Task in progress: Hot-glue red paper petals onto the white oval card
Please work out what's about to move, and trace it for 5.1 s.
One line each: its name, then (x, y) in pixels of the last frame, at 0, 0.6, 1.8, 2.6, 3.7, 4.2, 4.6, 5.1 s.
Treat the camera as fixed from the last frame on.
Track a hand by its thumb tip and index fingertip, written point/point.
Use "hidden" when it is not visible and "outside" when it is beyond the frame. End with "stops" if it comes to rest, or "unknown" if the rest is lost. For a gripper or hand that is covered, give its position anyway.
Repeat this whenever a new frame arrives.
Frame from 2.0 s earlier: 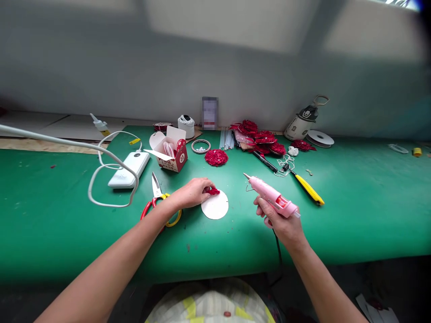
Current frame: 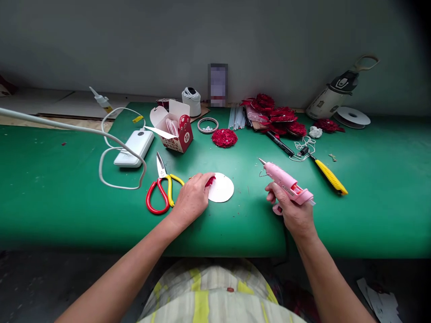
pink hot glue gun: (286, 183) (281, 177) (274, 178) (275, 172) (249, 207) (250, 207) (250, 205) (253, 206)
white oval card: (220, 188) (221, 189) (220, 184) (221, 182) (215, 172) (217, 174) (221, 179) (223, 183)
red paper petal: (211, 181) (211, 182) (211, 176) (210, 176) (209, 169) (210, 171) (212, 173) (214, 175)
left hand: (208, 184)/(215, 176) (211, 187)/(215, 176) (214, 176)/(216, 153) (220, 193)/(229, 180) (208, 177)/(212, 165) (212, 182)/(216, 168) (218, 189)/(224, 173) (220, 194)/(227, 183)
right hand: (271, 185)/(268, 188) (266, 179)/(265, 181) (262, 179)/(262, 182) (264, 172)/(263, 179) (241, 212)/(243, 218) (241, 211)/(239, 211) (242, 211)/(238, 211) (245, 212)/(241, 211)

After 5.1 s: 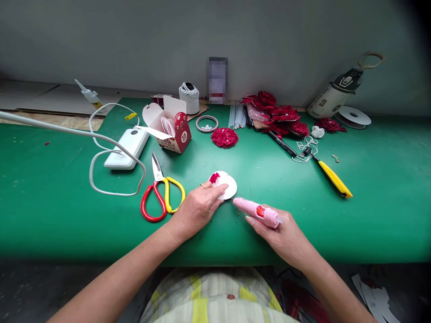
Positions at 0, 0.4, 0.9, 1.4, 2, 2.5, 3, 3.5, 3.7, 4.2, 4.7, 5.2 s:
pink hot glue gun: (258, 213) (265, 216) (266, 214) (280, 211) (284, 166) (277, 164) (271, 166) (265, 168) (263, 167) (277, 150) stops
left hand: (221, 198)/(229, 187) (226, 201)/(227, 199) (221, 209)/(235, 197) (221, 207)/(233, 198) (219, 205)/(230, 199) (203, 165)/(200, 165) (219, 141)/(215, 150) (216, 149)/(213, 151) (216, 149)/(212, 151) (214, 148)/(212, 152) (212, 147)/(211, 146) (215, 148)/(219, 147)
right hand: (249, 219)/(244, 217) (256, 222)/(249, 219) (257, 222)/(249, 209) (268, 214)/(260, 205) (273, 163)/(269, 173) (265, 164)/(263, 166) (261, 166)/(258, 166) (256, 169)/(257, 168) (254, 167)/(256, 165) (267, 150)/(268, 157) (273, 163)/(272, 162) (219, 153)/(211, 153)

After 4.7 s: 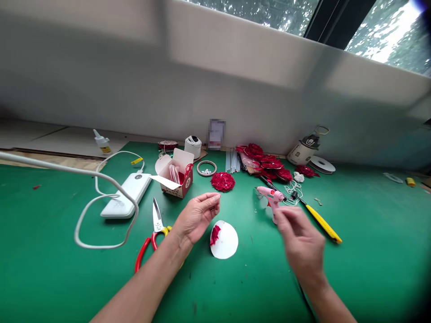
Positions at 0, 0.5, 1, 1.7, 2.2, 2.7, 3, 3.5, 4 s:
left hand: (222, 198)/(219, 196) (225, 199)/(226, 197) (228, 205)/(230, 202) (220, 192)/(222, 196) (219, 234)/(217, 224) (211, 240)/(212, 233) (216, 226)/(214, 223) (214, 226)/(213, 227) (212, 230)/(213, 231)
right hand: (275, 213)/(274, 212) (226, 202)/(219, 202) (229, 205)/(227, 213) (232, 199)/(230, 206) (226, 221)/(219, 217) (223, 224)/(221, 225) stops

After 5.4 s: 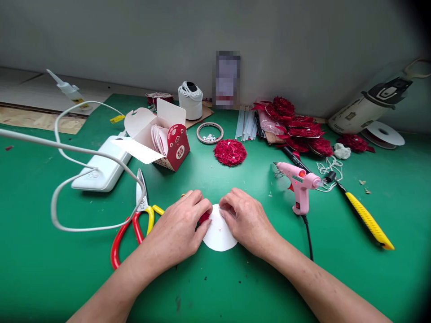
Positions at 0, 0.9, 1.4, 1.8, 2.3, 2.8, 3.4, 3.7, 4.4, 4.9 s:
pink hot glue gun: (299, 182) (299, 182) (302, 178) (267, 214) (245, 209) stops
left hand: (209, 217)/(208, 220) (209, 216)/(208, 218) (208, 222)/(212, 217) (208, 221)/(208, 217) (206, 220)/(208, 216) (205, 221)/(209, 205) (206, 220)/(210, 209) (205, 220)/(210, 205) (203, 221)/(209, 207) (203, 220)/(208, 217)
right hand: (225, 209)/(222, 212) (324, 216)/(322, 214) (290, 184)/(293, 190) (265, 227)/(262, 242) (241, 220)/(248, 239) (238, 221)/(249, 244) (241, 221)/(250, 242) (240, 220)/(247, 238) (237, 221)/(251, 241) (236, 220)/(251, 242)

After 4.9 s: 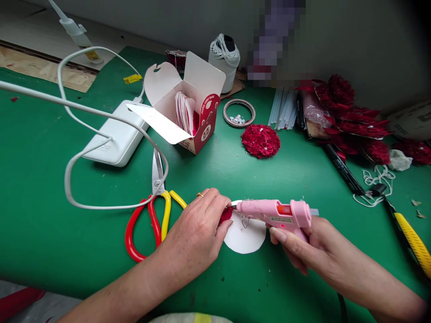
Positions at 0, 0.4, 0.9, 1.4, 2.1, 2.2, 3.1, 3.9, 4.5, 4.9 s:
pink hot glue gun: (277, 214) (283, 214) (283, 218) (282, 222) (285, 228) (285, 229) (284, 226) (294, 221) (289, 218) (309, 238)
right hand: (270, 227)/(281, 252) (276, 227)/(276, 247) (274, 232)/(288, 262) (273, 236)/(278, 258) (274, 243)/(273, 257) (274, 243)/(268, 252) (276, 240)/(274, 263) (279, 237)/(298, 275) (278, 235)/(299, 271) (295, 252)/(288, 268)

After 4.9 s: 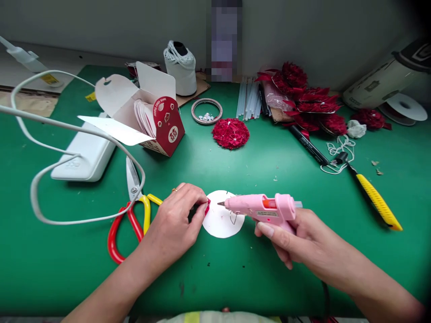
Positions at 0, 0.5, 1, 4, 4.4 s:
pink hot glue gun: (264, 209) (308, 195) (254, 205) (291, 170) (291, 171)
left hand: (205, 204)/(209, 206) (202, 205)/(208, 192) (203, 208)/(209, 196) (160, 123)/(159, 116) (150, 113)/(158, 110)
right hand: (257, 224)/(258, 241) (292, 209)/(284, 210) (249, 222)/(232, 195) (286, 180)/(280, 175) (286, 180)/(280, 176)

